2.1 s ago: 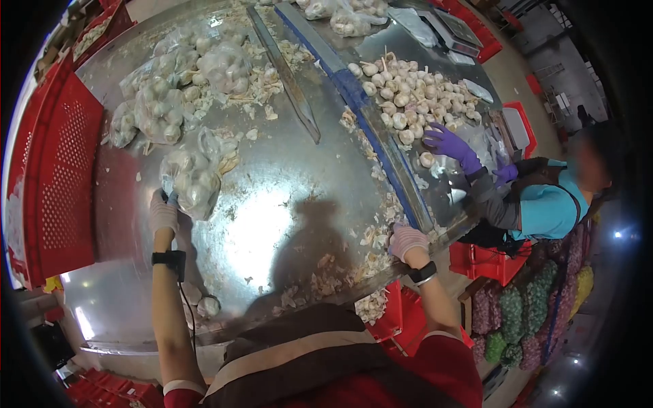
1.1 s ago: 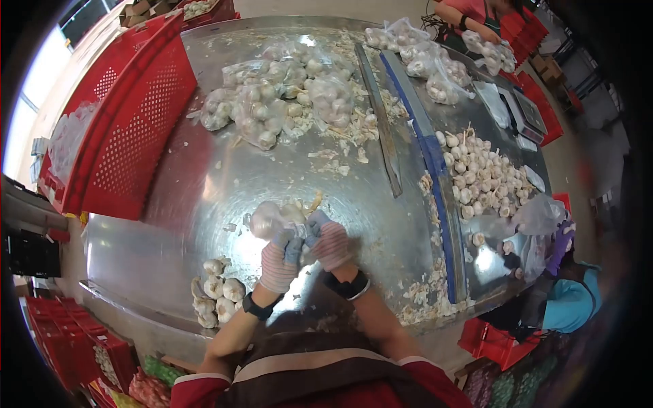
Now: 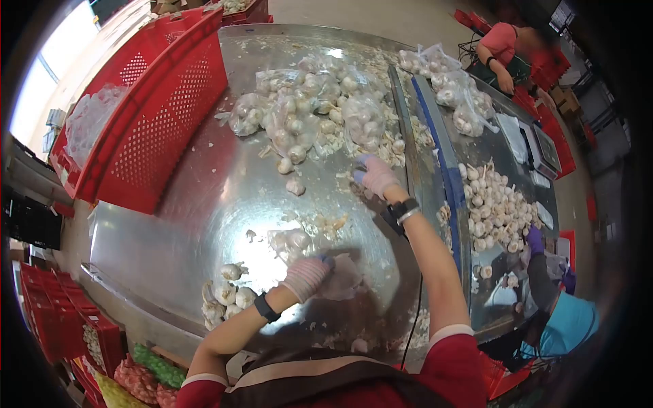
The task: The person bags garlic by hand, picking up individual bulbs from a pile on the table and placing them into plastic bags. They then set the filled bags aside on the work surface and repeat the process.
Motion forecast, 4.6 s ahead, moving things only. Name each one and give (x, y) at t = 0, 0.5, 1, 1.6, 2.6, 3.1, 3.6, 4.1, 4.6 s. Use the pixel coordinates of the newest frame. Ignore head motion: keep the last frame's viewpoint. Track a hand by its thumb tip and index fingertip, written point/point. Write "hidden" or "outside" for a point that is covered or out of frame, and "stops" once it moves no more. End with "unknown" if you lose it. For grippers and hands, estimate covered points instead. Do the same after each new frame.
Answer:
clear plastic bag of garlic: (332, 275) (320, 249) (107, 147) hidden hidden hidden hidden hidden hidden
garlic bulb: hidden hidden hidden (276, 251) (322, 247) (360, 290) (383, 272) hidden hidden
pair of garlic bulbs: hidden hidden hidden hidden hidden (378, 290) (395, 274) hidden hidden
left hand: (328, 276)/(326, 268) (310, 244)/(307, 223) (80, 152)/(67, 140) (193, 120)/(195, 106) (316, 232)/(333, 237) (355, 287)/(353, 275) (347, 274)/(346, 265) (324, 264)/(327, 253) (343, 255)/(345, 250)
right hand: (355, 174)/(357, 163) (324, 130)/(332, 109) (315, 135)/(315, 113) (414, 198)/(412, 185) (350, 282)/(342, 269) (394, 272)/(369, 273) (417, 262)/(386, 259) (508, 235)/(510, 226) (459, 375)/(472, 361)

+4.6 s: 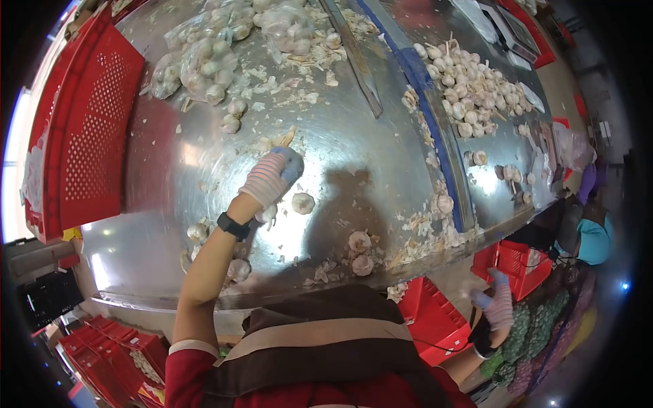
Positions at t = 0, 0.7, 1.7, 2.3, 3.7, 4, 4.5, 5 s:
clear plastic bag of garlic: (286, 26) (286, 26) (286, 26) (286, 26) (286, 26) (286, 26) (286, 26) (349, 127)
large clear bag of garlic: (208, 69) (208, 69) (208, 69) (208, 69) (208, 69) (208, 69) (224, 84) (257, 158)
small knotted bag of garlic: (166, 75) (166, 75) (166, 75) (166, 75) (166, 75) (166, 75) (177, 83) (201, 147)
labelled bag of garlic: (190, 33) (190, 33) (190, 33) (190, 33) (190, 33) (190, 33) (194, 30) (225, 77)
labelled knotted bag of garlic: outside outside outside outside outside outside outside (281, 53)
clear plastic bag of garlic: hidden hidden hidden hidden (228, 20) (228, 20) (234, 29) (271, 96)
garlic bulb: (303, 203) (303, 203) (460, 126) hidden hidden hidden hidden hidden
garlic bulb: hidden (272, 218) (453, 106) hidden hidden hidden hidden hidden
left hand: (295, 172)/(297, 166) (278, 230)/(273, 208) (252, 222)/(245, 200) (278, 200)/(279, 180) (183, 96)/(180, 89) (162, 66)/(155, 62) (191, 44)/(183, 37) (213, 103)/(209, 87)
right hand: (475, 289)/(487, 268) (317, 217)/(320, 198) (481, 123)/(457, 108) (435, 207)/(446, 195) (513, 117)/(502, 116) (388, 10)/(395, 1) (243, 6)/outside (284, 70)/(291, 49)

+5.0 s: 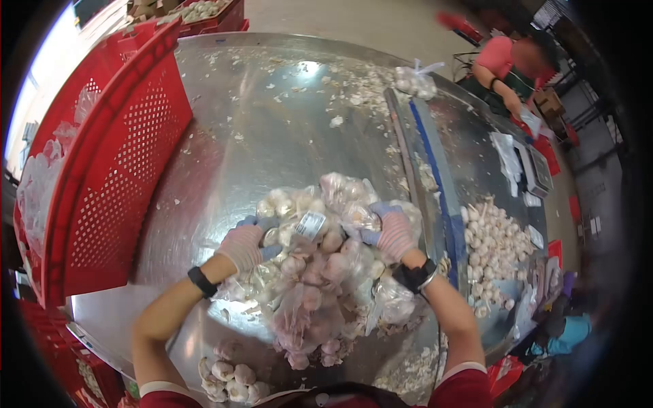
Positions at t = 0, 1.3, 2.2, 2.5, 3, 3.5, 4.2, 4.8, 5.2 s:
clear plastic bag of garlic: (393, 296) (394, 300) (394, 300) (394, 300) (420, 296) (414, 292) (369, 334) (371, 349) (363, 338)
large clear bag of garlic: (308, 311) (302, 356) stops
small knotted bag of garlic: (250, 280) (232, 282) stops
labelled bag of garlic: (294, 216) (306, 252) stops
labelled knotted bag of garlic: (352, 201) (399, 268) stops
clear plastic bag of garlic: (337, 255) (334, 293) stops
clear plastic bag of garlic: hidden (379, 357) (374, 363) (367, 395) (381, 378) (396, 383) hidden hidden hidden
left hand: (279, 247)/(274, 220) (375, 387)/(372, 375) (365, 395)/(366, 392) outside (367, 381)/(373, 367) (388, 380)/(391, 377) (350, 359)/(350, 354) (374, 366)/(376, 359) (389, 377)/(381, 374)
right hand: (360, 238)/(369, 211) (378, 366)/(378, 360) (386, 335)/(392, 331) (412, 316)/(417, 315) (424, 340)/(441, 323) (424, 327)/(438, 312) (394, 380)/(397, 360) (393, 362)/(398, 362) (390, 357)/(392, 354)

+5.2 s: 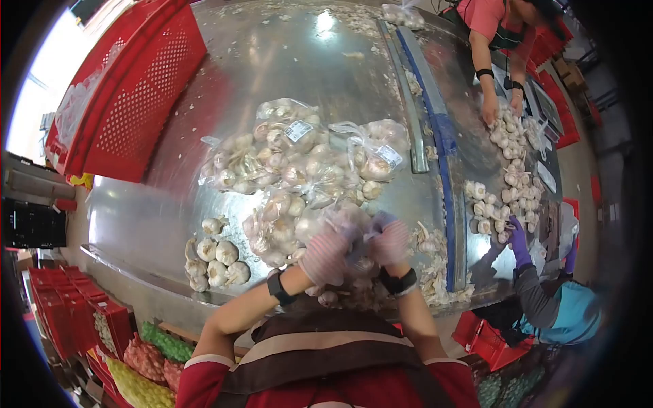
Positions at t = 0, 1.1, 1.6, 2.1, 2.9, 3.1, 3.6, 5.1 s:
clear plastic bag of garlic: (352, 233) (303, 246) (303, 245) (292, 241) (344, 189) (342, 158) (340, 167) hidden
left hand: (361, 245)/(352, 239) (309, 229)/(294, 224) (294, 240)/(281, 241) (308, 269)/(320, 248) (331, 159)/(333, 146) (322, 133)/(320, 127) (309, 170)/(316, 144) (163, 107)/(171, 92)
right hand: (368, 232)/(371, 229) (326, 233)/(322, 217) (375, 199)/(375, 191) (384, 225)/(383, 213) (355, 244)/(354, 228) (370, 206)/(365, 190) (380, 163)/(375, 142) (316, 222)/(314, 216)

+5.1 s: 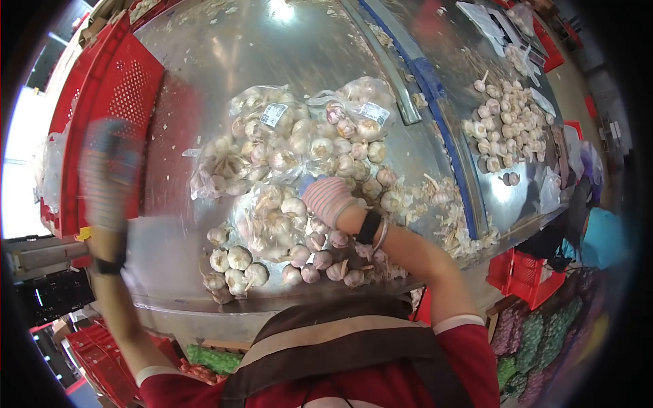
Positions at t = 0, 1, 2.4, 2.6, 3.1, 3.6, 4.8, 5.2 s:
garlic bulb: hidden hidden (370, 176) (371, 189) (361, 179) (355, 177) hidden hidden
garlic bulb: hidden hidden hidden (356, 220) (366, 214) (471, 121) hidden hidden
pair of garlic bulbs: hidden hidden hidden hidden (403, 189) (487, 132) hidden hidden
pair of garlic bulbs: hidden hidden hidden hidden hidden hidden (377, 167) (384, 199)
left hand: (121, 141)/(126, 124) (351, 192)/(350, 182) (376, 186)/(376, 163) (353, 170)/(380, 184) (344, 172)/(371, 174) (338, 167)/(358, 173) (378, 184)/(377, 162) (368, 205)/(386, 188)
right hand: (317, 203)/(315, 196) (371, 195)/(372, 191) (379, 163)/(376, 148) (359, 164)/(357, 152) (423, 168)/(392, 173) (497, 130)/(470, 118) (399, 194)/(393, 180) (419, 196)/(398, 196)

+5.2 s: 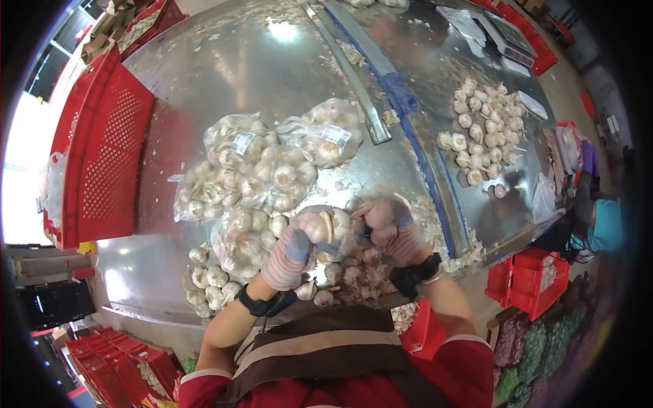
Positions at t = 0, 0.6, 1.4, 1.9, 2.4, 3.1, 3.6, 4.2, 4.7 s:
pair of garlic bulbs: (322, 225) (471, 123) hidden hidden hidden hidden hidden hidden hidden
pair of garlic bulbs: (381, 222) (484, 146) hidden hidden hidden hidden hidden hidden hidden
garlic bulb: hidden hidden (318, 229) (334, 239) hidden hidden hidden hidden hidden
pair of garlic bulbs: hidden hidden hidden hidden hidden (293, 241) (276, 244) (257, 236) (410, 173)
garlic bulb: hidden hidden hidden hidden hidden (335, 250) (343, 228) (324, 232) (404, 143)
left hand: (300, 233)/(330, 214) (322, 237)/(328, 220) (297, 218)/(329, 218) (326, 250)/(323, 222) (307, 255)/(309, 236) (301, 246)/(293, 229) (246, 225)/(271, 220) (218, 226)/(243, 216) (283, 252)/(282, 237)
right hand: (374, 219)/(357, 218) (469, 172)/(473, 152) (351, 258)/(343, 243) (360, 217)/(338, 216) (378, 192)/(376, 179) (335, 270)/(332, 240) (328, 235)/(324, 221) (331, 217)/(309, 219) (437, 162)/(412, 139)

